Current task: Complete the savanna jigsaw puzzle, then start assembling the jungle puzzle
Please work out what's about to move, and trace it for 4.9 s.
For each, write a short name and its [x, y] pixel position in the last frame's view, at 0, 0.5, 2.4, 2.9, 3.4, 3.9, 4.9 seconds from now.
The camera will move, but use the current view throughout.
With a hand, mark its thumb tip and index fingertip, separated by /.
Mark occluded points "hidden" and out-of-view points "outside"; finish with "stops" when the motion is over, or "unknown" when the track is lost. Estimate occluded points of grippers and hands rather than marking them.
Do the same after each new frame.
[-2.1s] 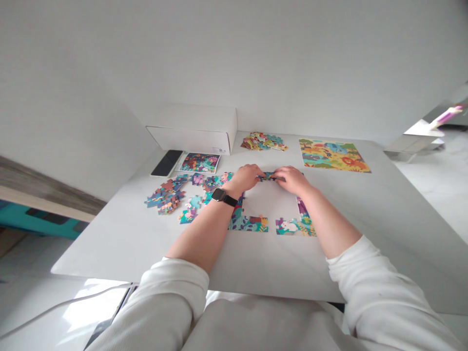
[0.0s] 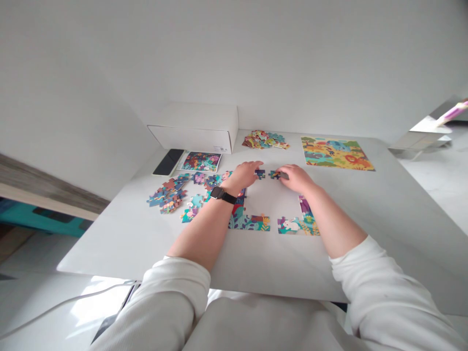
pink and purple puzzle piece: [200, 177] [200, 177] hidden [255, 160] [270, 164] [279, 162] [304, 186]
left hand: [256, 177]/[263, 164] [262, 157]/[262, 161] [204, 177]/[197, 173] [259, 160]/[254, 156] [273, 160]/[262, 160] [279, 164]/[267, 165] [306, 230]/[314, 220]
right hand: [280, 178]/[274, 173] [286, 166]/[281, 161] [295, 160]/[289, 161] [292, 159]/[288, 161] [287, 162]/[284, 163] [280, 162]/[284, 165] [298, 186]/[306, 183]

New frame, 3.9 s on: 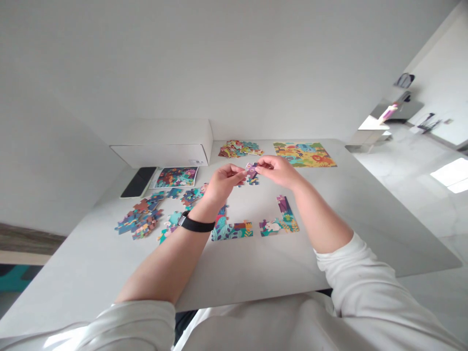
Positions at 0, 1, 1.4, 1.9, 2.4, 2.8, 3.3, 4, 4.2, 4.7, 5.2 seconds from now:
pink and purple puzzle piece: [252, 170] [280, 189] [280, 192] stops
left hand: [252, 171]/[242, 174] [286, 229]/[292, 218] [286, 237]/[289, 225] stops
right hand: [253, 170]/[257, 172] [274, 189]/[281, 185] [278, 194]/[281, 188] [282, 193]/[280, 189] [281, 179]/[280, 175] [279, 182]/[274, 175] [279, 180]/[275, 175] [278, 180]/[273, 178] [279, 181]/[273, 179] stops

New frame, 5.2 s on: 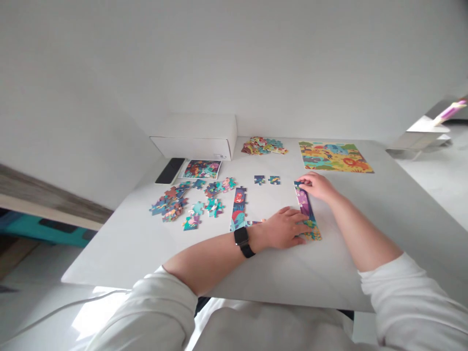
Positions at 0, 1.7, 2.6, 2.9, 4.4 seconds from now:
blue edge puzzle piece: [199, 184] hidden hidden [213, 154] [265, 165]
left hand: [306, 242]/[312, 231] [203, 191]/[198, 183] [202, 189]/[201, 182] [214, 159]/[209, 160] [261, 164]/[255, 169]
right hand: [301, 185]/[296, 183] [301, 182]/[299, 181] [301, 182]/[299, 181] [302, 177]/[300, 177] [287, 157]/[285, 162]

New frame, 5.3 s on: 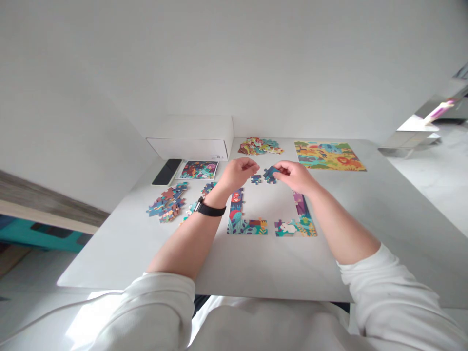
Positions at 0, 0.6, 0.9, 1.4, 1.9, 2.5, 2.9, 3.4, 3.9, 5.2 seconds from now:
left hand: [258, 167]/[257, 172] [250, 181]/[255, 176] [252, 185]/[257, 181] [250, 184]/[255, 178] [247, 184]/[254, 177] [247, 183]/[254, 177] [247, 183]/[254, 178] [250, 184]/[256, 178] [254, 186]/[259, 179] [250, 187]/[258, 182]
right hand: [272, 174]/[272, 174] [276, 168]/[276, 165] [278, 169]/[278, 168] [277, 172]/[277, 169] [279, 167]/[280, 168] [274, 178]/[274, 174] [276, 183]/[273, 177] [276, 185]/[274, 177] [275, 185]/[270, 176] [273, 185]/[267, 179]

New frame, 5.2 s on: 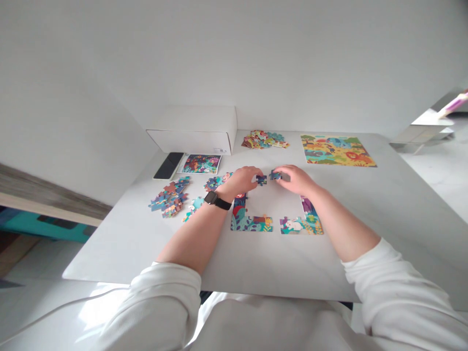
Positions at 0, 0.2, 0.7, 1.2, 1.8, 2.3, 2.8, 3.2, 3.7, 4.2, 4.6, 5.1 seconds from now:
teal and green patterned puzzle piece: [275, 175] [275, 175] [262, 174] [264, 178] [267, 177] stops
blue edge puzzle piece: [276, 175] [282, 165] [275, 172] [275, 176] stops
left hand: [254, 182]/[263, 177] [252, 178]/[258, 172] [267, 180]/[271, 169] [263, 182]/[267, 177] [261, 181]/[265, 175] [263, 181]/[266, 176] [265, 183]/[268, 177] [261, 180]/[263, 174] [253, 177]/[258, 169] [248, 174]/[254, 168] [218, 138]/[219, 133] [211, 155]/[212, 150]
right hand: [278, 180]/[272, 174] [283, 171]/[281, 160] [275, 180]/[271, 163] [279, 181]/[273, 176] [280, 180]/[274, 176] [280, 182]/[273, 181] [281, 182]/[275, 181] [277, 184]/[271, 183] [280, 181]/[273, 181] [279, 181]/[273, 181] [279, 183]/[272, 179] [281, 178]/[274, 176]

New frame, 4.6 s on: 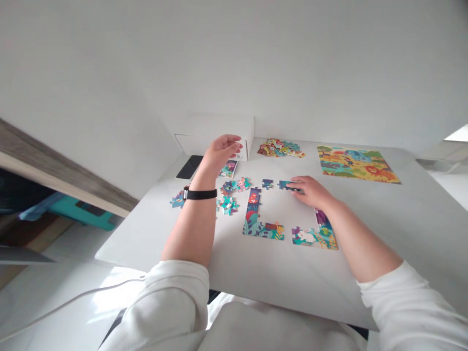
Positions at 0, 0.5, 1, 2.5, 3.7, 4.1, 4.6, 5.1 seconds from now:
dark teal floral puzzle piece: [230, 186] [230, 186] hidden hidden [220, 191] [229, 182] [229, 190] hidden
left hand: [238, 145]/[240, 140] [230, 160]/[231, 155] [243, 192]/[247, 181] [234, 182]/[234, 178] [195, 167]/[189, 166] [199, 168]/[195, 166] [216, 175]/[209, 174] [213, 181]/[215, 177]
right hand: [293, 192]/[286, 187] [295, 186]/[288, 184] [295, 187]/[288, 186] [283, 193]/[273, 189] [217, 197]/[221, 187] [226, 188]/[229, 178] [225, 207]/[227, 196] [232, 207]/[230, 197]

